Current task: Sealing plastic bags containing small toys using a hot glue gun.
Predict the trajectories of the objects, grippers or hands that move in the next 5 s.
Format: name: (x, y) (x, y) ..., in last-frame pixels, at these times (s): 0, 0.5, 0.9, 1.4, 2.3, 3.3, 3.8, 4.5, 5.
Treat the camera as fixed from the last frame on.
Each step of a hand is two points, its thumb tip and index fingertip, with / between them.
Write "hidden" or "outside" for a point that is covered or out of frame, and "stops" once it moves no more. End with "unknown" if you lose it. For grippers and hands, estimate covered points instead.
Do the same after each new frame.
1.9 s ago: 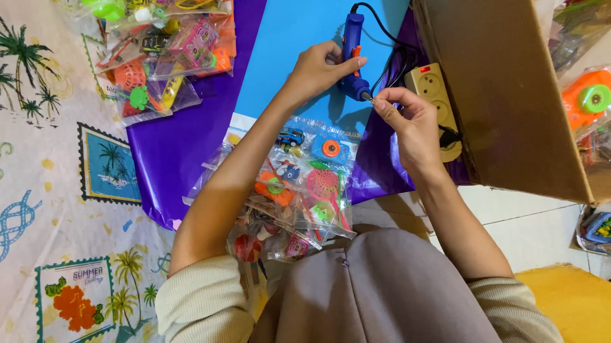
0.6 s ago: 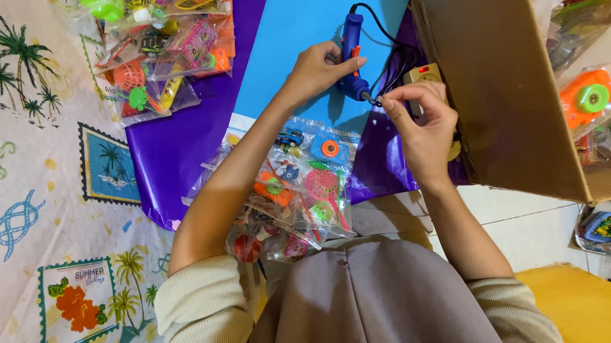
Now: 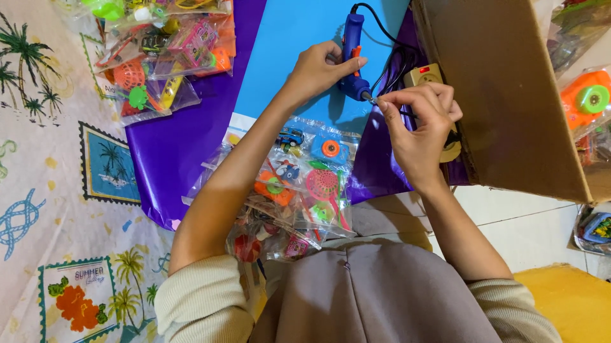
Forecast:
blue hot glue gun: (349, 65) (350, 65) (349, 65) (349, 65) (359, 74) stops
left hand: (365, 60)/(339, 68) (365, 60)/(342, 68) (365, 60)/(340, 69) (364, 61)/(338, 68) (380, 71)/(346, 72) stops
right hand: (380, 98)/(380, 105) (378, 100)/(379, 108) (379, 99)/(379, 107) (404, 108)/(405, 111) (413, 134)/(413, 138) (422, 137)/(403, 129) (421, 141)/(401, 130) (403, 134)/(406, 133) (402, 123)/(403, 128)

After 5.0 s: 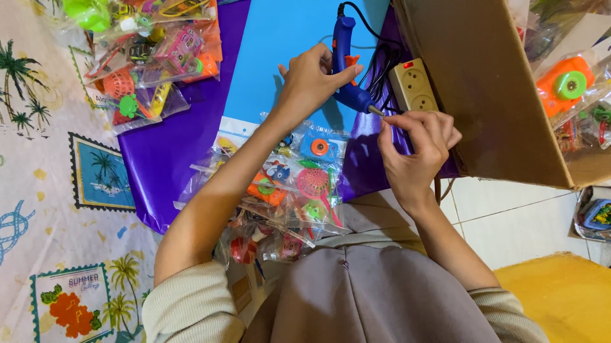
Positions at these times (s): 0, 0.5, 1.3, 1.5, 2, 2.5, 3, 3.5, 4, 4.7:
blue hot glue gun: (341, 71) (340, 71) (339, 71) (338, 70) (338, 71) (336, 71) (335, 71) (322, 65) (319, 59) (324, 61)
small bit of dried glue: hidden hidden (398, 109) (394, 111) (387, 109) (398, 110) (399, 110) (468, 103) (458, 131) (384, 138)
left hand: (361, 66)/(328, 74) (360, 66)/(329, 76) (360, 66)/(330, 77) (358, 65)/(330, 77) (359, 66)/(329, 77) (356, 65)/(327, 77) (355, 66)/(323, 78) (340, 67)/(310, 63) (337, 63)/(310, 46) (340, 66)/(314, 39)
right hand: (385, 118)/(387, 122) (383, 116)/(384, 121) (401, 111)/(400, 115) (396, 113)/(395, 116) (388, 110)/(387, 116) (401, 113)/(399, 117) (403, 112)/(401, 117) (472, 104)/(475, 106) (466, 136)/(463, 131) (387, 136)/(388, 139)

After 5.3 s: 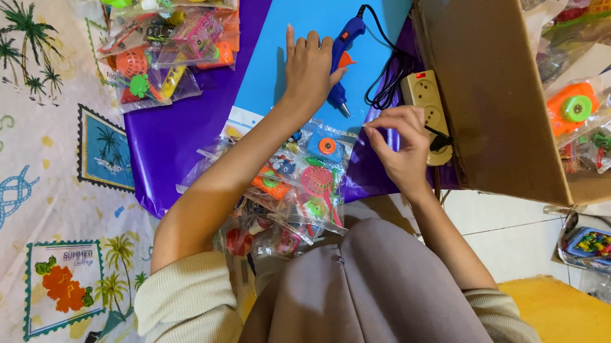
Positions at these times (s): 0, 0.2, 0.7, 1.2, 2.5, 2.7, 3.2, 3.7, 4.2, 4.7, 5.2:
small bit of dried glue: (365, 125) (353, 122) (348, 121) (353, 122) (356, 129) stops
left hand: (346, 68)/(327, 43) (347, 68)/(327, 43) (347, 67)/(327, 44) (347, 67)/(327, 43) (328, 118)/(331, 116) (329, 123)/(332, 127) (335, 127)/(337, 129) (341, 126)/(340, 128) (348, 127)/(345, 131) stops
right hand: (366, 127)/(368, 127) (353, 123)/(355, 124) (349, 122)/(351, 124) (355, 122)/(356, 125) (358, 127)/(357, 126) stops

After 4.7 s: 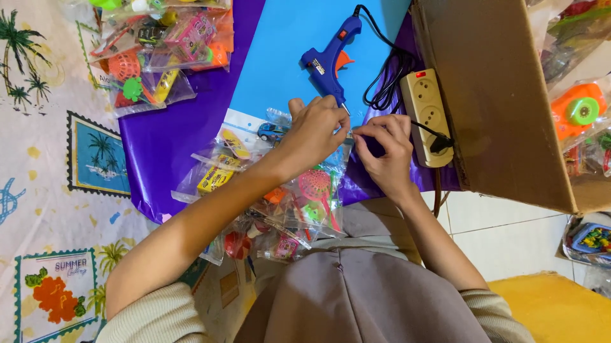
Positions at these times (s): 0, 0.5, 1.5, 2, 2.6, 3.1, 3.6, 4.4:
small bit of dried glue: (351, 132) (352, 132) (362, 138) (361, 141) (364, 143) (363, 143) (376, 147) hidden
left hand: (344, 131)/(340, 135) (348, 132)/(343, 135) (357, 139)/(358, 133) (355, 140)/(356, 140) (355, 147)/(361, 143) (353, 150)/(365, 138) (372, 149)/(376, 136) (341, 139)/(343, 133)
right hand: (354, 132)/(355, 132) (355, 133)/(355, 132) (363, 138)/(365, 134) (361, 141)/(365, 139) (362, 143)/(377, 140) (362, 143)/(371, 143) (369, 150)/(371, 145) (354, 146)/(344, 139)

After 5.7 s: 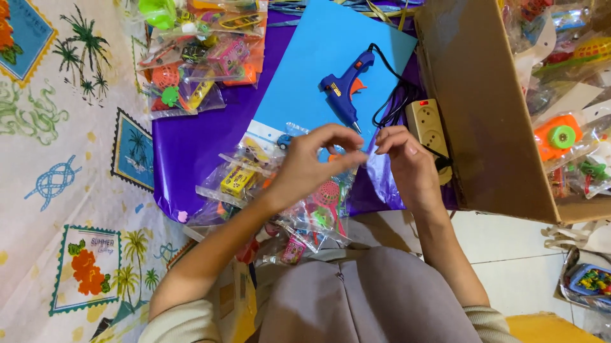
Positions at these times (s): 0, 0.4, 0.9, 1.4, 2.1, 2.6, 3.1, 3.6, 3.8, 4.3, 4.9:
left hand: (365, 159)/(361, 142) (360, 163)/(365, 147) (353, 166)/(366, 160) (361, 154)/(357, 149) (348, 161)/(342, 157) (302, 133)/(302, 126) (307, 116)/(310, 123) (319, 131)/(320, 131) (317, 136)/(324, 136) (312, 121)/(311, 111) (305, 129)/(301, 110)
right hand: (409, 147)/(381, 153) (398, 149)/(365, 155) (396, 157)/(370, 170) (397, 142)/(361, 154) (373, 139)/(362, 143) (380, 145)/(384, 142) (381, 150)/(370, 129) (384, 162)/(373, 137) (381, 165)/(372, 137) (373, 161)/(369, 134) (327, 133)/(314, 118)

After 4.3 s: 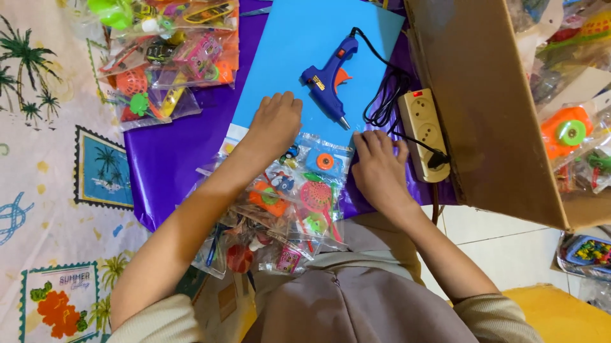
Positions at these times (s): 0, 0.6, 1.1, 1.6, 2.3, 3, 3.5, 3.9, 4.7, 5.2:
left hand: (296, 123)/(293, 112) (289, 131)/(283, 111) (290, 131)/(284, 115) (290, 129)/(285, 113) (293, 130)/(287, 115) (289, 132)/(284, 114) stops
right hand: (363, 164)/(357, 136) (311, 139)/(295, 124) (336, 138)/(321, 128) (319, 120)/(320, 127) (313, 104)/(316, 117) (344, 136)/(348, 134) (370, 149)/(370, 141) (350, 146)/(342, 135) (345, 154)/(330, 143) (350, 158)/(334, 141)

